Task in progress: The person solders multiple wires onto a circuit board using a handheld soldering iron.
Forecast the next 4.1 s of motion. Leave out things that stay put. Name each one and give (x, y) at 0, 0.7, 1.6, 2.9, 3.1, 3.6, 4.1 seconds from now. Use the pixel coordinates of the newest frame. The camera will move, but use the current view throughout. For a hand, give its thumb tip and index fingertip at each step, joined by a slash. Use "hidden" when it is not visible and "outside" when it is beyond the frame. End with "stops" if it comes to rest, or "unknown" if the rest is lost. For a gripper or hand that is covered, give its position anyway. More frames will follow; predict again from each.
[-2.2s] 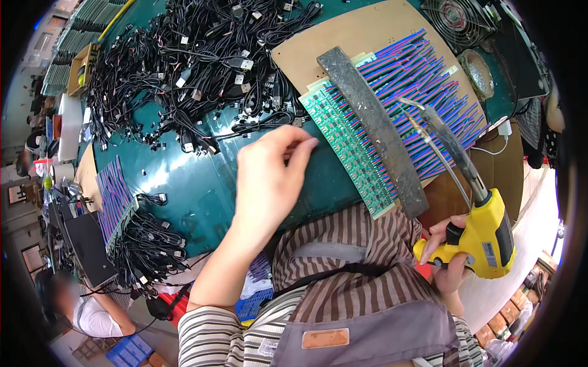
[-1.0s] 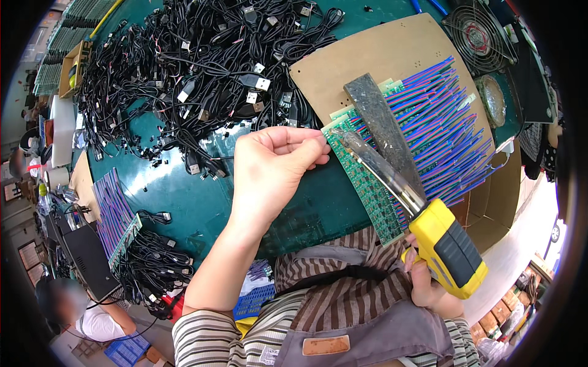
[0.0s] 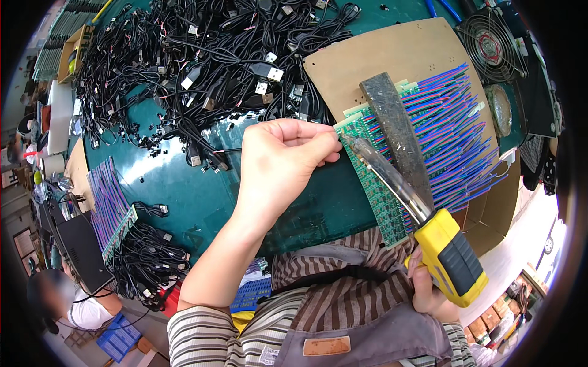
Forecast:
yellow soldering gun: (437, 233) (447, 225) (454, 221) (441, 235) (438, 238) (437, 240) (450, 243)
small black pronged component: hidden hidden (314, 154) (343, 149) stops
left hand: (329, 134)/(332, 132) (257, 132)/(246, 125) (303, 164)/(309, 154) (333, 149)/(330, 143) stops
right hand: (408, 272)/(415, 255) (419, 271)/(424, 235) (433, 265)/(425, 234) (409, 267)/(412, 246) (409, 277)/(413, 257) (406, 280)/(411, 262) (410, 281)/(414, 263)

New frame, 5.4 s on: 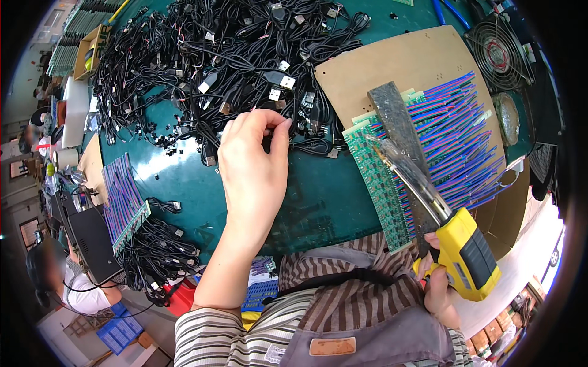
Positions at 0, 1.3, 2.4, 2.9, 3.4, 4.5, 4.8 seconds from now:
yellow soldering gun: (456, 231) (460, 228) (458, 227) (462, 224) (469, 214) (446, 243) (445, 244)
small black pronged component: (290, 122) (368, 161) (357, 157) (369, 179) (418, 248) (352, 157) (352, 157)
left hand: (284, 124)/(278, 122) (357, 165)/(351, 155) (350, 166)/(346, 152) (361, 190)/(361, 181) (406, 257)/(412, 243) (347, 158)/(345, 156) (346, 158)/(346, 157)
right hand: (430, 276)/(432, 240) (438, 269)/(434, 235) (435, 269)/(429, 234) (430, 266)/(433, 233) (415, 257)/(429, 236) (416, 277)/(422, 257) (415, 276)/(420, 260)

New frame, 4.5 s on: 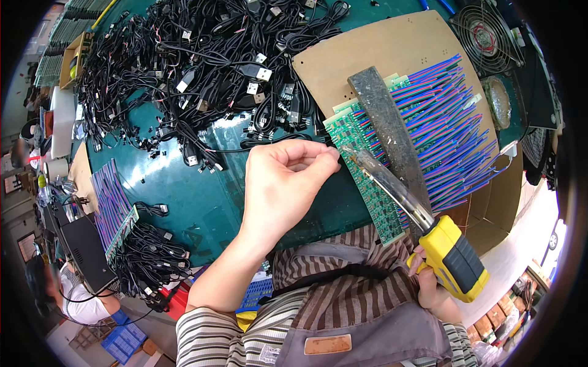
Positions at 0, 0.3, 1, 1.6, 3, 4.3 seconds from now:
yellow soldering gun: (441, 237) (441, 237) (453, 243) (454, 230) (448, 223) (454, 223)
coiled black USB cable: (276, 139) (276, 139) (276, 139) (276, 139) (276, 162) hidden
small black pronged component: hidden hidden hidden hidden (285, 141) (344, 158)
left hand: (331, 153)/(330, 152) (330, 153)/(331, 153) (331, 153)/(331, 154) (279, 127)/(272, 125) (285, 146)/(273, 144) (322, 170)/(326, 156)
right hand: (411, 274)/(417, 252) (410, 272)/(414, 255) (413, 276)/(416, 259) (433, 272)/(425, 230) (427, 263)/(422, 228) (437, 263)/(427, 227)

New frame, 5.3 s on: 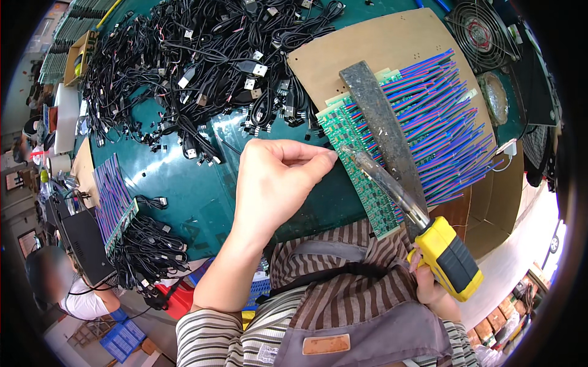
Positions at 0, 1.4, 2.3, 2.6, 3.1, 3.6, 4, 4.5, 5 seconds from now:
yellow soldering gun: (436, 237) (446, 238) (445, 237) (443, 241) (435, 245) (433, 246) (432, 251) (445, 246) (438, 236)
small black pronged component: (336, 156) (335, 156) (330, 162) (341, 173) (334, 156) stops
left hand: (325, 153)/(321, 152) (326, 157)/(323, 155) (320, 167)/(317, 161) (333, 177)/(325, 165) (337, 163)/(330, 163) (337, 164)/(330, 165) (337, 164)/(330, 165) (337, 163)/(329, 166) (329, 152)/(326, 156)
right hand: (409, 268)/(414, 252) (419, 266)/(417, 252) (418, 264)/(417, 249) (415, 269)/(417, 251) (409, 274)/(415, 255) (408, 274)/(418, 251) (407, 274)/(429, 242) (415, 272)/(416, 253) (413, 272)/(418, 243)

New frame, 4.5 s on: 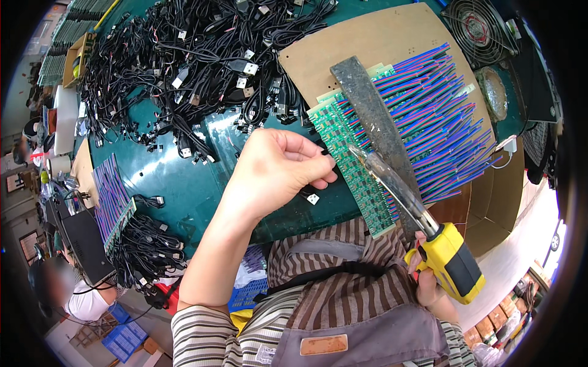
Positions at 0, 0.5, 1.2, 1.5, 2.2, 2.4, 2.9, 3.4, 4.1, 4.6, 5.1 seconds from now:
yellow soldering gun: (444, 244) (435, 234) (434, 236) (434, 236) (504, 233) (532, 206) (524, 202) (517, 210) (500, 220) (467, 240) (437, 241)
small black pronged component: hidden hidden hidden hidden hidden hidden hidden (293, 120) (332, 171) (338, 171) (339, 168)
left hand: (331, 160)/(324, 163) (322, 150)/(321, 153) (324, 151)/(325, 154) (323, 151)/(325, 152) (320, 152)/(323, 152) (317, 152)/(318, 152) (307, 166)/(304, 163) (286, 126)/(274, 119) (327, 178)/(322, 164) (334, 173)/(329, 166) (333, 168)/(331, 165)
right hand: (413, 270)/(414, 251) (411, 270)/(416, 241) (413, 267)/(414, 245) (412, 266)/(415, 245) (479, 260)/(475, 228) (515, 203)/(514, 188) (506, 217)/(505, 195) (498, 231)/(494, 203) (479, 251)/(472, 215) (441, 275)/(435, 234) (412, 270)/(414, 256)

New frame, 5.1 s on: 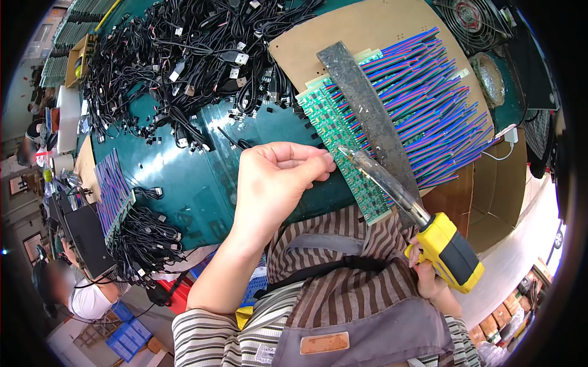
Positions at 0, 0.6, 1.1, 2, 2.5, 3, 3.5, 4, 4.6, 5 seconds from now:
yellow soldering gun: (437, 234) (435, 237) (451, 234) (440, 234) (445, 233) (445, 233) (439, 242) (439, 240) (455, 216) (442, 230)
small black pronged component: hidden hidden hidden (272, 108) (276, 110) (280, 118) (334, 166) (326, 164) (333, 165) (336, 165)
left hand: (326, 156)/(325, 155) (327, 156)/(325, 155) (328, 157)/(325, 155) (263, 115)/(261, 109) (271, 117)/(267, 112) (275, 126)/(271, 122) (325, 168)/(325, 165) (313, 167)/(311, 164) (328, 171)/(324, 166) (331, 162)/(329, 164)
right hand: (412, 264)/(414, 249) (407, 268)/(411, 254) (431, 277)/(427, 233) (415, 265)/(416, 245) (419, 264)/(421, 237) (417, 270)/(422, 232) (412, 267)/(412, 254) (413, 268)/(416, 248) (404, 274)/(412, 227) (421, 272)/(420, 228)

